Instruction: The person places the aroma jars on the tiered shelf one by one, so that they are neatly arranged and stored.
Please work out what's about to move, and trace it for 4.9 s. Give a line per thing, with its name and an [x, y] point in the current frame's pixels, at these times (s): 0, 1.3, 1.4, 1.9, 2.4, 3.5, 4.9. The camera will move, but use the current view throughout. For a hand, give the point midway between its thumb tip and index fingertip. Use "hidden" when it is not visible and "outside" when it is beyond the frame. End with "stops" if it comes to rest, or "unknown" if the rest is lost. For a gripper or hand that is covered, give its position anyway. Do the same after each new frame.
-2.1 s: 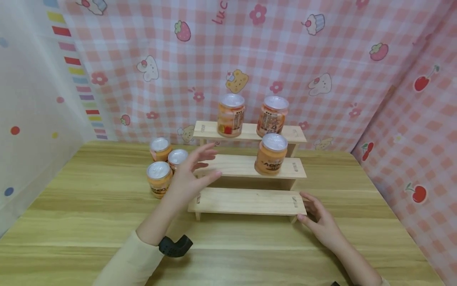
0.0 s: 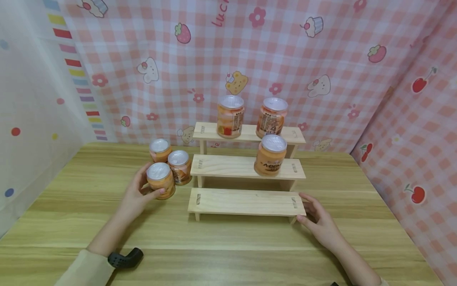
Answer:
orange aroma jar with silver lid: [161, 180] [156, 177] [156, 176] [162, 170] [179, 159] [228, 152] [230, 154]
left hand: [160, 174] [155, 170] [156, 169] [162, 162] [179, 152] [226, 143] [222, 141]

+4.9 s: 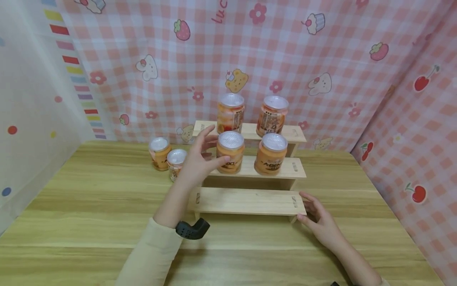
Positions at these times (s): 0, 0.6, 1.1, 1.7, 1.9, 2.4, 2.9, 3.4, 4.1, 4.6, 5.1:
orange aroma jar with silver lid: [161, 153] [161, 153] [161, 153] [161, 153] [161, 153] [161, 153] [160, 153] [158, 154] [149, 151] [152, 154] [170, 160]
left hand: [221, 139] [185, 133] [156, 131] [152, 139] [155, 141] [159, 144] [163, 146] [160, 147] [149, 144] [151, 147] [167, 151]

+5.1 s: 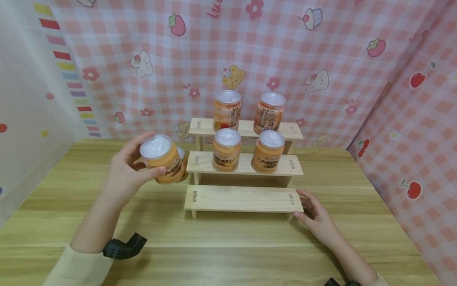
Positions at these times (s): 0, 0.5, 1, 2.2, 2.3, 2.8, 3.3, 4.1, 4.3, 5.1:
orange aroma jar with silver lid: [162, 159] [190, 170] [223, 179] [268, 187] [269, 188] [271, 190] stops
left hand: [163, 149] [189, 162] [223, 172] [269, 181] [270, 182] [272, 185] [272, 184] [248, 179] [236, 176] [176, 140]

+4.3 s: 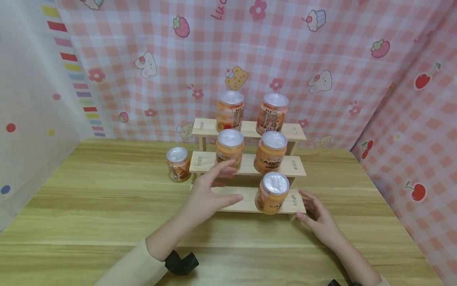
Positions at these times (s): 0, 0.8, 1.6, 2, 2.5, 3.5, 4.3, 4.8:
orange aroma jar with silver lid: [179, 164] [179, 164] [179, 164] [179, 164] [179, 164] [169, 157] [172, 151] [183, 155]
left hand: [238, 176] [180, 140] [171, 150] [177, 157] [179, 158] [171, 152] [172, 144] [182, 149]

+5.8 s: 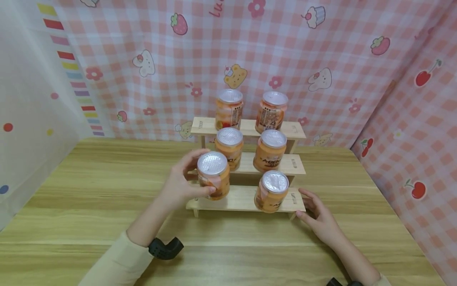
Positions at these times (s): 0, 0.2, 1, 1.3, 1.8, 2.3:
orange aroma jar with silver lid: [214, 175] [218, 178] [226, 186] stops
left hand: [213, 168] [217, 172] [225, 180] stops

